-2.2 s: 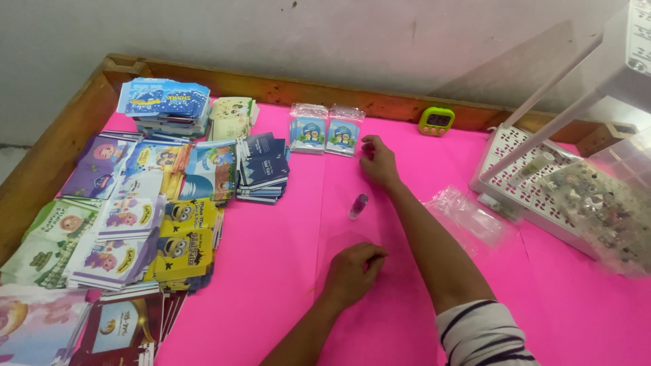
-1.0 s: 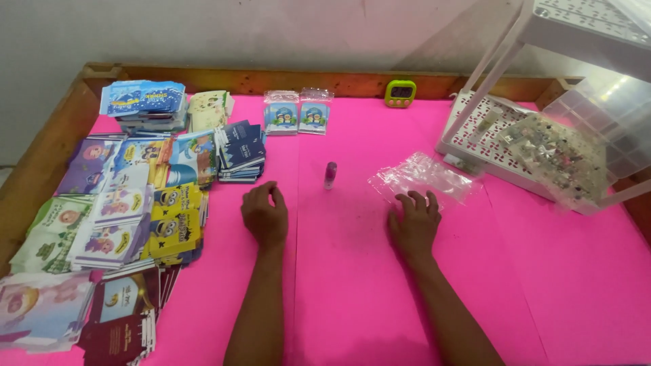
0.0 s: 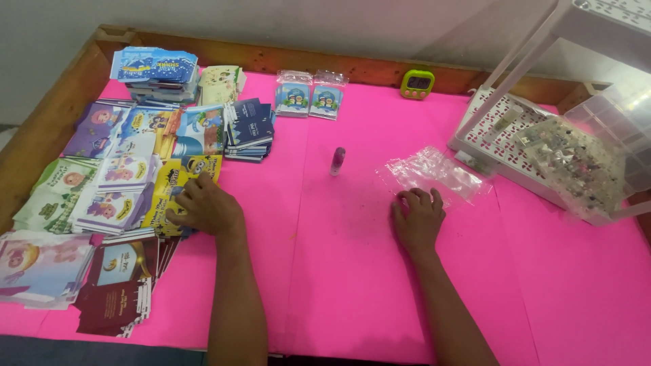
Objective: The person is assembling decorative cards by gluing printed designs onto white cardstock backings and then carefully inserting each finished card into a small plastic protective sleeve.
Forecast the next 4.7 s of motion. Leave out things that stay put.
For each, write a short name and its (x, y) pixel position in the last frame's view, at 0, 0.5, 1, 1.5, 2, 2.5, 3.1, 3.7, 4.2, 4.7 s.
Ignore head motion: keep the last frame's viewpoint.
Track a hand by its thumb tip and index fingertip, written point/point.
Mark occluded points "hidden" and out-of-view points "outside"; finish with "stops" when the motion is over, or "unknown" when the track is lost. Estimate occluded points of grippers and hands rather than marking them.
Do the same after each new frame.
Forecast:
purple glue stick: (337, 161) (337, 161) (337, 161) (337, 161) (337, 161) (337, 161) (328, 176) (320, 183) (327, 184) (332, 187)
yellow Minion card with white back: (183, 193) (302, 189) (342, 224) (346, 213) (346, 219) (354, 212) stops
left hand: (209, 193)/(205, 183) (283, 173)/(291, 172) (337, 200)/(342, 191) (331, 194)/(333, 180) (335, 193)/(338, 179) (343, 176)/(331, 150) (324, 184)/(329, 167) (330, 200)/(331, 170) (331, 194)/(329, 177) (334, 193)/(335, 181)
right hand: (396, 205)/(400, 197) (386, 203)/(387, 193) (348, 232)/(349, 214) (339, 255)/(341, 216) (348, 248)/(344, 225) (344, 235)/(352, 203) (342, 236)/(350, 204) (349, 222)/(353, 203) (340, 241)/(348, 205) (340, 241)/(347, 203)

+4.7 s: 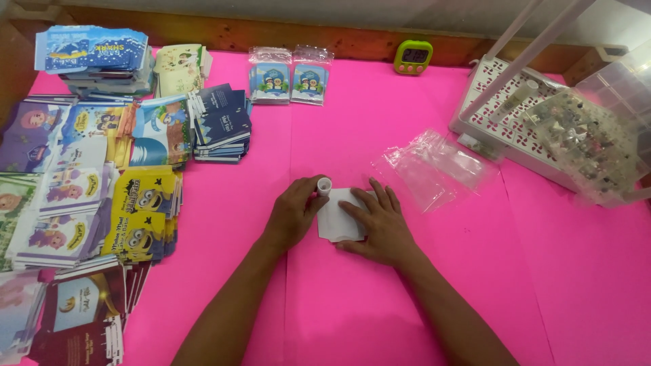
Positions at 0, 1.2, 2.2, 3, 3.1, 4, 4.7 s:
purple glue stick: (322, 188) (307, 194) (317, 192) (342, 224) (341, 223) (258, 170) (354, 232)
yellow Minion card with white back: (344, 215) (343, 216) (337, 226) (339, 220) (338, 220) (337, 223) (337, 216)
left hand: (325, 195)/(326, 180) (315, 200)/(313, 188) (321, 199)/(319, 185) (349, 238)/(344, 223) (348, 238)/(342, 224) (262, 176)/(249, 161) (356, 243)/(358, 225)
right hand: (336, 247)/(340, 203) (337, 250)/(338, 212) (336, 258)/(335, 224) (341, 261)/(335, 221) (340, 258)/(335, 222) (346, 246)/(349, 242) (359, 231)/(347, 228)

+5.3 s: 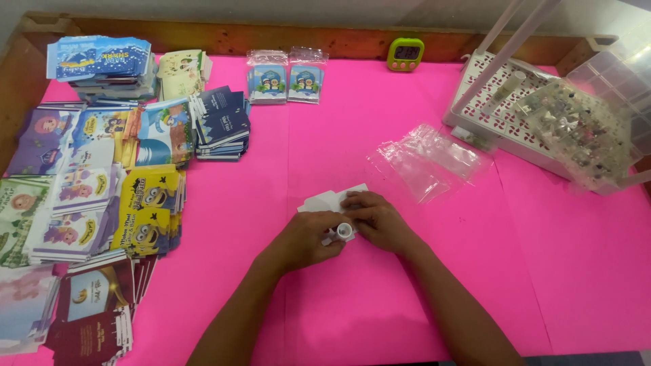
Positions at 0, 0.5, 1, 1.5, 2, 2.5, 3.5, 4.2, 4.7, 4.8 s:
purple glue stick: (342, 233) (325, 236) (260, 175) (243, 175) (253, 171) stops
left hand: (342, 241)/(348, 227) (328, 244)/(337, 233) (259, 196)/(254, 151) (262, 177)/(242, 161) (264, 184)/(239, 156) (276, 219)/(274, 212) (327, 227)/(316, 224) (319, 230)/(314, 187) (322, 225)/(317, 170) (321, 213)/(311, 170)
right hand: (355, 223)/(343, 218) (355, 220)/(342, 217) (341, 237)/(342, 211) (341, 238)/(341, 211) (341, 236)/(342, 210) (342, 235)/(342, 210) (345, 224)/(338, 212) (348, 220)/(339, 213) (350, 221)/(332, 202) (350, 221)/(332, 203)

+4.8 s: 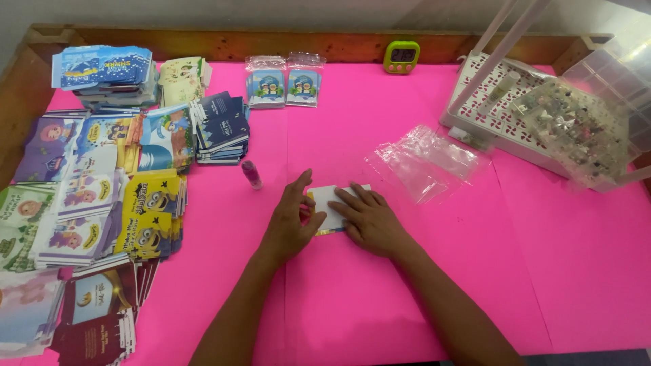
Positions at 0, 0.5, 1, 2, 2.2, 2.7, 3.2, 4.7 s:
yellow Minion card with white back: (336, 208) (335, 209) (340, 208) (327, 210) (325, 210) (327, 210) (328, 210) (344, 196)
left hand: (319, 215)/(309, 172) (316, 224)/(318, 178) (320, 224)/(329, 187) (321, 226)/(326, 202) (319, 224)/(318, 205) (322, 219)/(326, 212) (325, 219)/(327, 203) (336, 213)/(319, 174)
right hand: (348, 222)/(330, 204) (347, 222)/(330, 204) (373, 203)/(366, 181) (353, 216)/(347, 195) (343, 219)/(335, 214) (343, 218)/(337, 206) (342, 219)/(339, 202) (350, 205)/(358, 190)

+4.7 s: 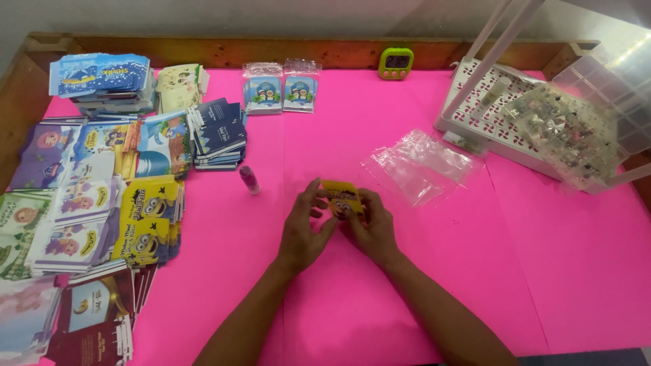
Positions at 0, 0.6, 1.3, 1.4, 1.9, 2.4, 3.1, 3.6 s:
yellow Minion card with white back: (341, 200) (333, 206) (331, 207) (328, 205) (326, 213) (333, 227) (322, 184) (332, 191)
clear plastic sleeve: (394, 175) (391, 172) (340, 195) (334, 195) (325, 216) (343, 247) (337, 248) (340, 243)
left hand: (333, 218)/(315, 180) (323, 214)/(303, 176) (326, 205)/(331, 201) (327, 206)/(326, 197) (321, 205)/(325, 208) (337, 224)/(332, 227) (310, 204)/(312, 177) (317, 211)/(322, 183)
right hand: (346, 210)/(354, 194) (403, 189)/(412, 182) (363, 199)/(362, 201) (355, 204)/(352, 207) (337, 218)/(348, 200) (346, 218)/(348, 210) (345, 224)/(342, 217) (343, 218)/(345, 216)

